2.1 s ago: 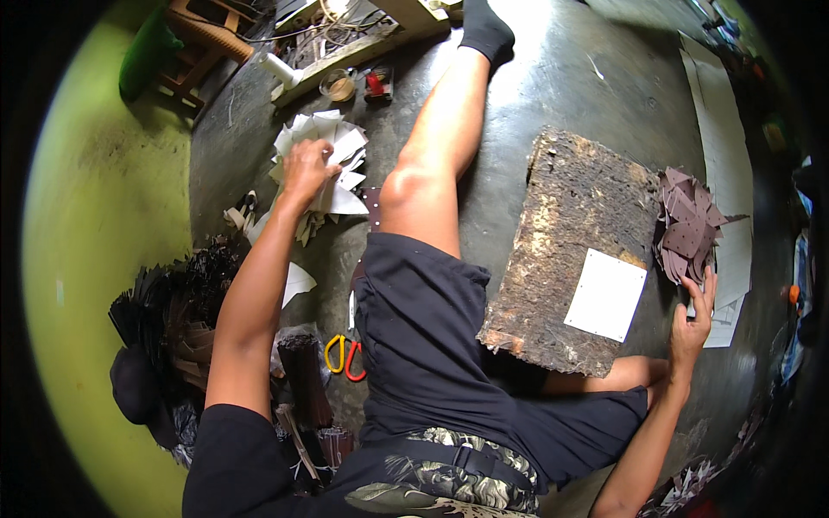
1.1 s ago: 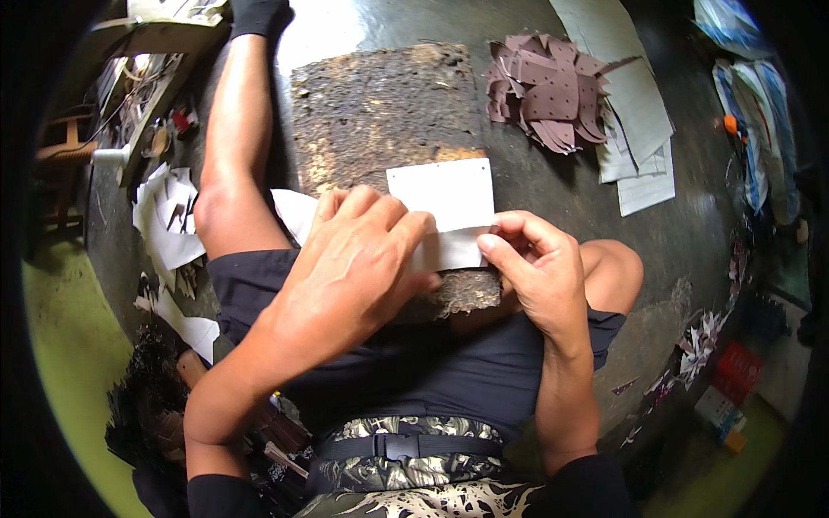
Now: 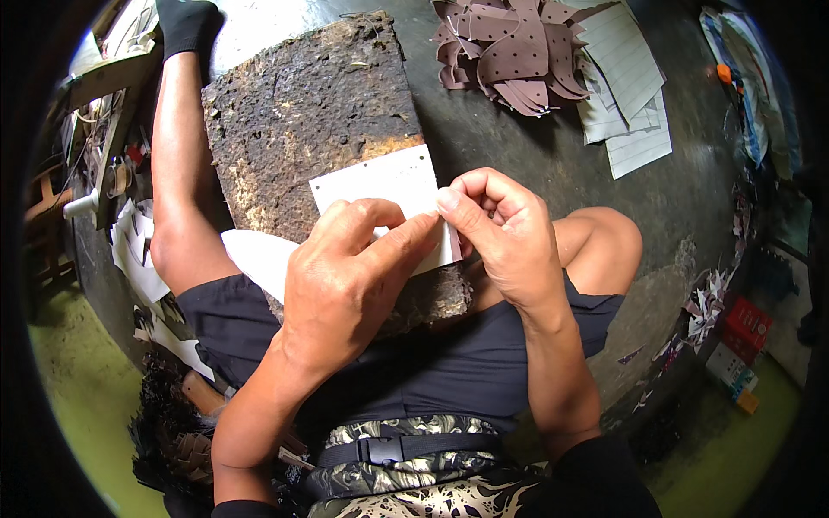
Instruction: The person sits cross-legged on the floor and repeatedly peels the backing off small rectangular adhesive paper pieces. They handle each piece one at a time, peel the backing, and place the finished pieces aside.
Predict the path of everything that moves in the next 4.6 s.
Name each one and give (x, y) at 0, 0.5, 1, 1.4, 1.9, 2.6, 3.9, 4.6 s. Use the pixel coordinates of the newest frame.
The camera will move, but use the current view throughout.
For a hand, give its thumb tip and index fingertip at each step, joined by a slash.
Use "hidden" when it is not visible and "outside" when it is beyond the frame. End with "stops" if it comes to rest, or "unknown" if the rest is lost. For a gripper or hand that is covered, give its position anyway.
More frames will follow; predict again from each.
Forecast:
right hand: (441, 194)/(439, 204) (443, 194)/(438, 206) (440, 189)/(437, 206) (445, 182)/(437, 205) (445, 183)/(433, 202) (446, 177)/(440, 195) (437, 167)/(444, 180) (436, 165)/(451, 173)

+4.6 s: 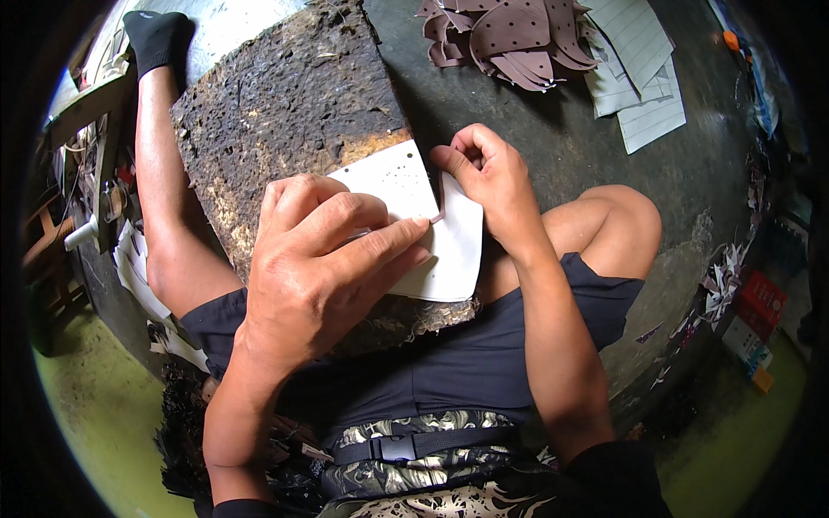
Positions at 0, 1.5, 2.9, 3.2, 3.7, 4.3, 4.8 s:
mauve fabric piece with white backing: (449, 256) (464, 230) (476, 190) (478, 188) (522, 197) (420, 250) (454, 268)
left hand: (406, 257)/(416, 224) (418, 256)/(417, 226) (428, 247)/(422, 230) (419, 251)/(417, 231) (417, 252)/(439, 202) (368, 265)/(354, 228) (420, 241)/(412, 215)
right hand: (434, 151)/(451, 158) (448, 184)/(494, 141) (451, 183)/(491, 153) (451, 183)/(489, 154) (536, 158)/(593, 135) (433, 214)/(434, 189) (438, 212)/(434, 196)

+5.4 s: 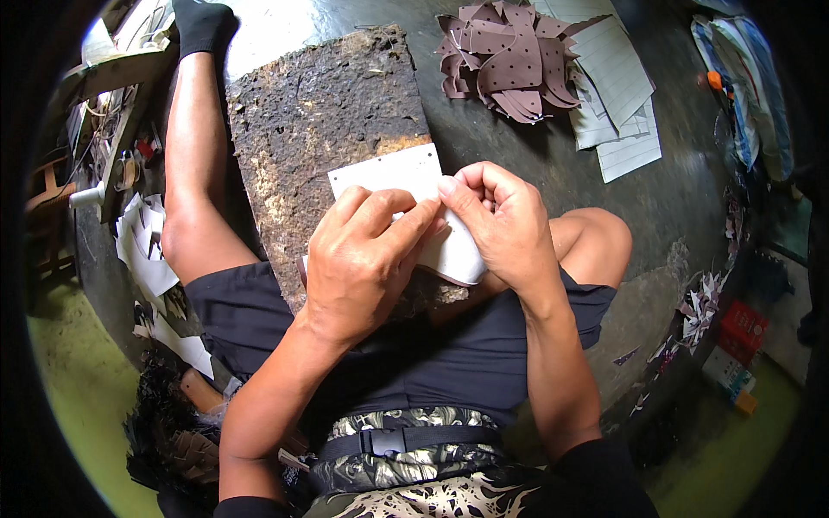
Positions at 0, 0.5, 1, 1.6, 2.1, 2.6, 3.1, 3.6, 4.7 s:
mauve fabric piece with white backing: (452, 254) (452, 253) (448, 252) (454, 238) (457, 225) (459, 218) (465, 214) (474, 211) hidden
left hand: (431, 229)/(434, 203) (429, 232)/(442, 204) (433, 231)/(436, 206) (424, 237)/(430, 212) (426, 239)/(430, 217) (423, 244)/(433, 218) (421, 241)/(431, 217) (423, 251)/(444, 218) (254, 293)/(251, 281)
right hand: (442, 184)/(444, 194) (445, 184)/(443, 195) (445, 183)/(450, 196) (449, 173)/(454, 185) (454, 166)/(460, 179) (456, 166)/(465, 171) (467, 164)/(476, 169) (483, 161)/(494, 165) (502, 203)/(502, 187)

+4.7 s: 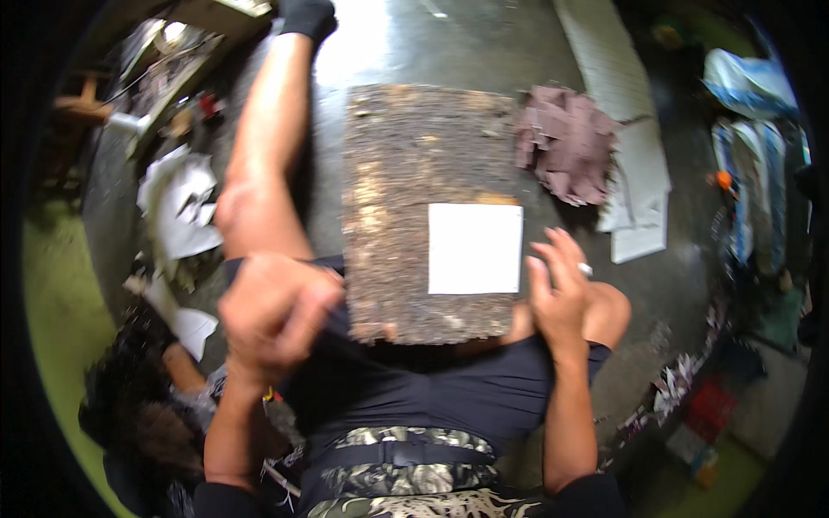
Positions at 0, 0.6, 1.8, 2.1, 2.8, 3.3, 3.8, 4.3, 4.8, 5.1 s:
red polka-dot fabric piece with white backing: hidden (184, 199) (494, 278) (503, 277) (510, 279) (497, 282) (461, 311) (472, 316) (488, 313) (490, 313)
left hand: (320, 287)/(322, 275) (186, 215)/(162, 216) (491, 273)/(497, 249) (490, 273)/(505, 250) (492, 281)/(509, 253) (481, 279)/(501, 257) stops
right hand: (535, 264)/(539, 251) (557, 269)/(558, 258) (503, 262)/(501, 250) (512, 245)/(507, 248) (514, 239)/(504, 246) (511, 236)/(502, 250) (507, 233)/(500, 246) (508, 227)/(505, 241) (504, 226)/(506, 235) (504, 227)/(507, 235)

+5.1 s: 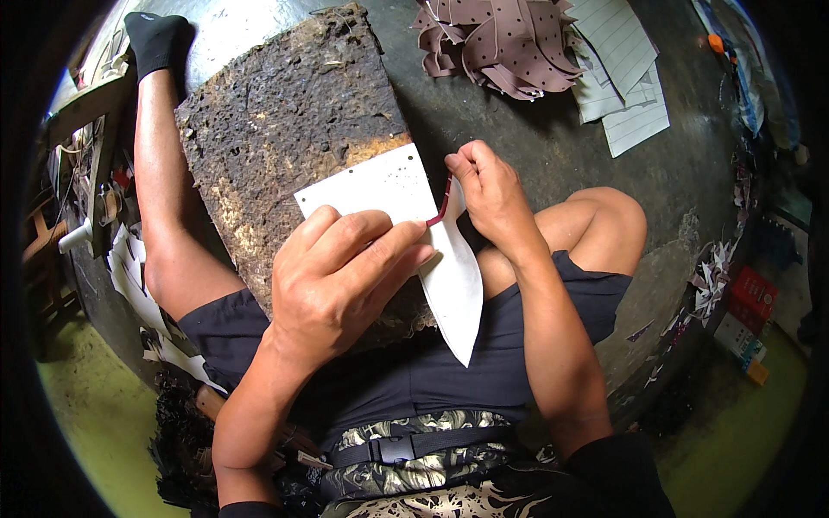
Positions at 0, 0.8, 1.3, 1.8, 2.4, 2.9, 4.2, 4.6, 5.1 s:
red polka-dot fabric piece with white backing: (452, 277) (471, 243) (497, 218) (395, 247) (398, 236) (413, 264) (417, 256) (373, 293) (411, 281)
left hand: (413, 252)/(416, 226) (428, 243)/(421, 224) (426, 262)/(433, 204) (354, 270)/(332, 234) (422, 226)/(416, 189) (408, 232)/(408, 220) (420, 213)/(411, 191) (426, 277)/(423, 259) (399, 292)/(413, 277)
right hand: (450, 156)/(461, 163) (519, 136)/(493, 151) (503, 220)/(561, 137) (441, 213)/(442, 190) (437, 203)/(431, 183) (450, 237)/(439, 207) (448, 216)/(447, 198) (444, 269)/(441, 256) (427, 292)/(426, 274)

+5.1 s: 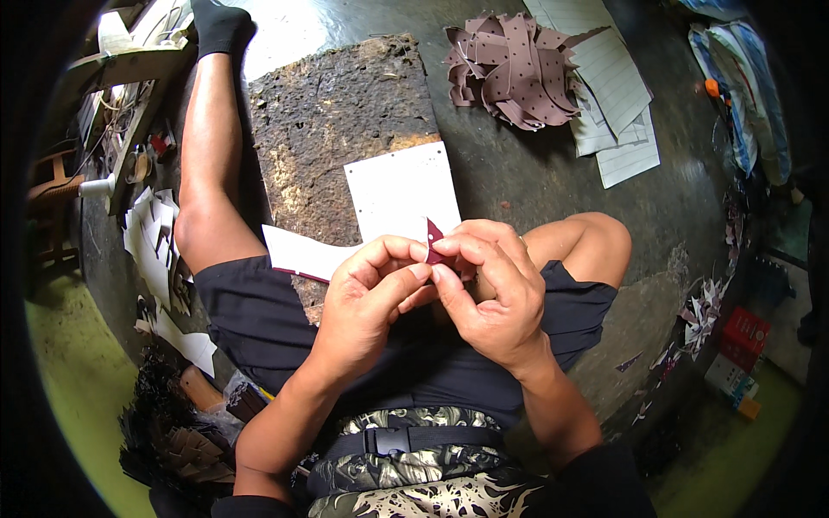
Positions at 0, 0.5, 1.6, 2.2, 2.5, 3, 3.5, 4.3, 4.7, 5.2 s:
red polka-dot fabric piece with white backing: (427, 251) (411, 249) (412, 235) (425, 232) (431, 235) (406, 212) (411, 223) (310, 238) (304, 240) (422, 251)
left hand: (417, 259)/(429, 249) (421, 266)/(447, 280) (393, 256)/(420, 251) (451, 294)/(455, 260) (444, 297)/(454, 262) (397, 253)/(400, 234) (429, 291)/(430, 252) (448, 215)/(450, 182) (438, 219)/(443, 191) (425, 235)/(444, 192)
right hand: (439, 266)/(442, 244) (481, 286)/(474, 259) (487, 282)/(463, 283) (485, 263)/(463, 269) (488, 263)/(466, 268) (491, 279)/(474, 265) (477, 286)/(485, 253) (453, 197)/(448, 191) (455, 196)/(451, 185) (460, 184)/(449, 192)

